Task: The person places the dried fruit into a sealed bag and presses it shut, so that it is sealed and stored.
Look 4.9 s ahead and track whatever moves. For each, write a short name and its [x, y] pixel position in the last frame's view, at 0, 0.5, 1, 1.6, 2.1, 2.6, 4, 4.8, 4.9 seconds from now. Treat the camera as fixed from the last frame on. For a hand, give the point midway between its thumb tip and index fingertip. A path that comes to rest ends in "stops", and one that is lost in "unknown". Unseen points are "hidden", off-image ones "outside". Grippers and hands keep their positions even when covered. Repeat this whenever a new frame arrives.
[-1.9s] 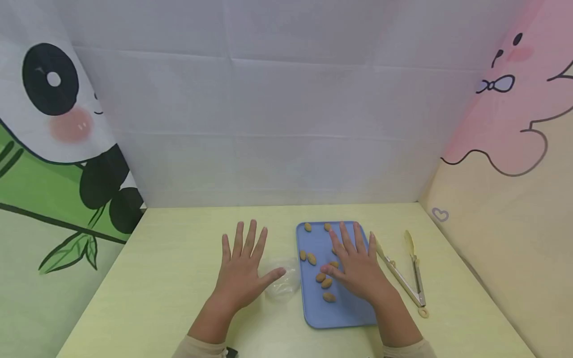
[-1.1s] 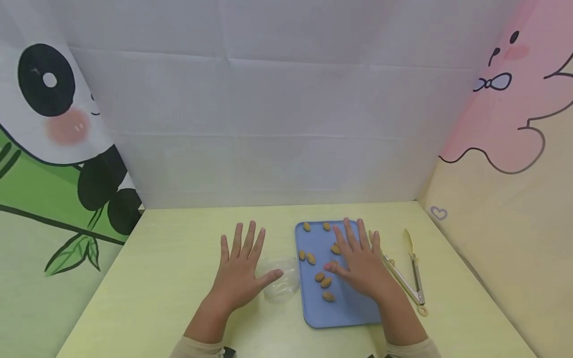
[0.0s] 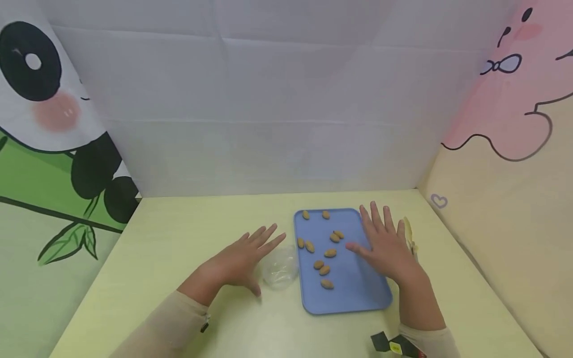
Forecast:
small clear plastic bag: [280, 268] [280, 268] [284, 270] [275, 259] [269, 251] [261, 250] [262, 257] stops
yellow-tipped metal tongs: [410, 247] [410, 247] [410, 247] [410, 247] [410, 247] [392, 252] [362, 233] [352, 255] [352, 256]
left hand: [264, 265] [270, 264] [278, 270] [269, 257] [263, 250] [255, 250] [256, 258] stops
right hand: [346, 225] [386, 225] [400, 238] [401, 245] [398, 254] [397, 259] [382, 247] [371, 266] [372, 267]

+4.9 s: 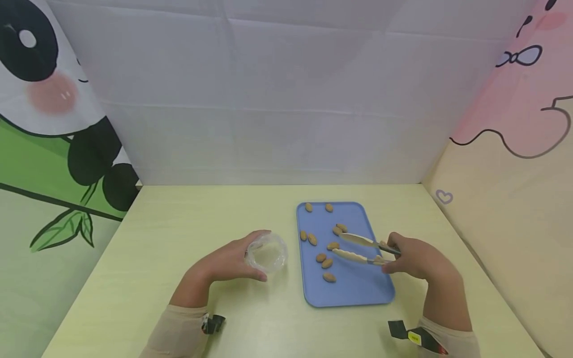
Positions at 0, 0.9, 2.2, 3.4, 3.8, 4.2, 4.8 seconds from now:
yellow-tipped metal tongs: [373, 253] [370, 253] [354, 244] [314, 256] [308, 258] [325, 249] [347, 242]
brown almond: [333, 246] [333, 245] [310, 234] [272, 251] [268, 260] stops
right hand: [376, 262] [373, 263] [364, 256] [329, 266] [323, 268] [330, 258] [350, 253]

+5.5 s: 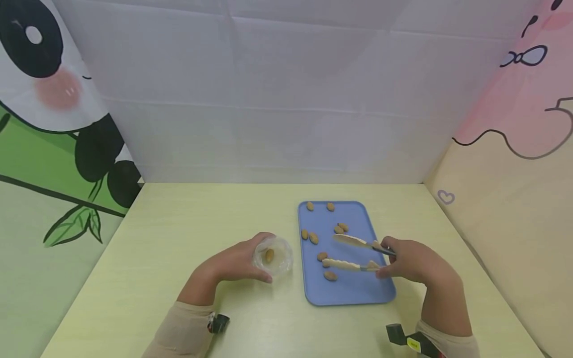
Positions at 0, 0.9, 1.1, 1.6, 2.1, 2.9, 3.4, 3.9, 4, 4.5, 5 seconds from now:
yellow-tipped metal tongs: [365, 256] [364, 262] [364, 261] [368, 260] [364, 262] [359, 241] [344, 236] [320, 244] [318, 245] [317, 245] [333, 239]
brown almond: hidden [329, 260] [330, 258] [332, 258] [331, 258] [326, 227] [310, 221] [284, 233] [281, 236] hidden hidden
right hand: [371, 266] [370, 270] [371, 269] [374, 270] [371, 270] [364, 252] [352, 251] [333, 258] [330, 259] [324, 259] [336, 251]

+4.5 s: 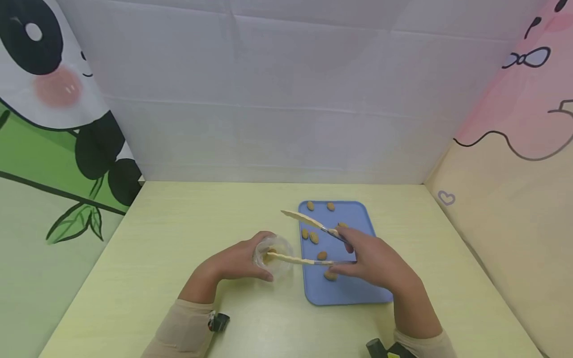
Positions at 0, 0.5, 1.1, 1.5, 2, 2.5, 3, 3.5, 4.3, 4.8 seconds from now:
yellow-tipped metal tongs: [320, 245] [336, 239] [356, 241] [369, 251] [375, 245] [372, 244] [371, 242] [371, 239] [353, 236] [333, 242]
brown almond: [340, 230] [340, 230] [340, 230] [340, 230] [340, 230] [340, 230] [339, 229] [339, 224] [311, 221] [289, 230]
right hand: [327, 259] [339, 251] [361, 253] [378, 264] [382, 258] [377, 255] [375, 253] [379, 251] [363, 251] [347, 255]

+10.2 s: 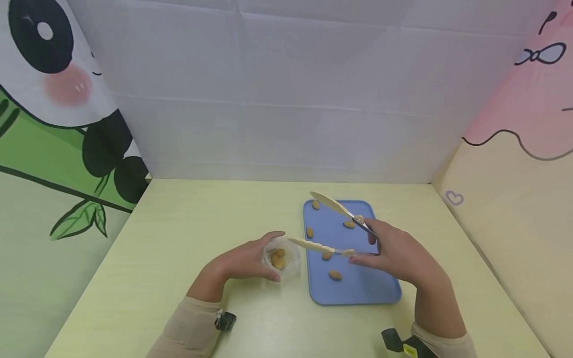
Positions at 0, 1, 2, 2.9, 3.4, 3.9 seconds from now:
yellow-tipped metal tongs: [343, 234] [366, 214] [377, 236] [376, 232] [372, 226] [356, 230]
brown almond: [348, 225] [348, 225] [348, 225] [347, 219] [336, 210] [317, 215]
right hand: [349, 250] [369, 231] [379, 247] [379, 245] [378, 243] [364, 246]

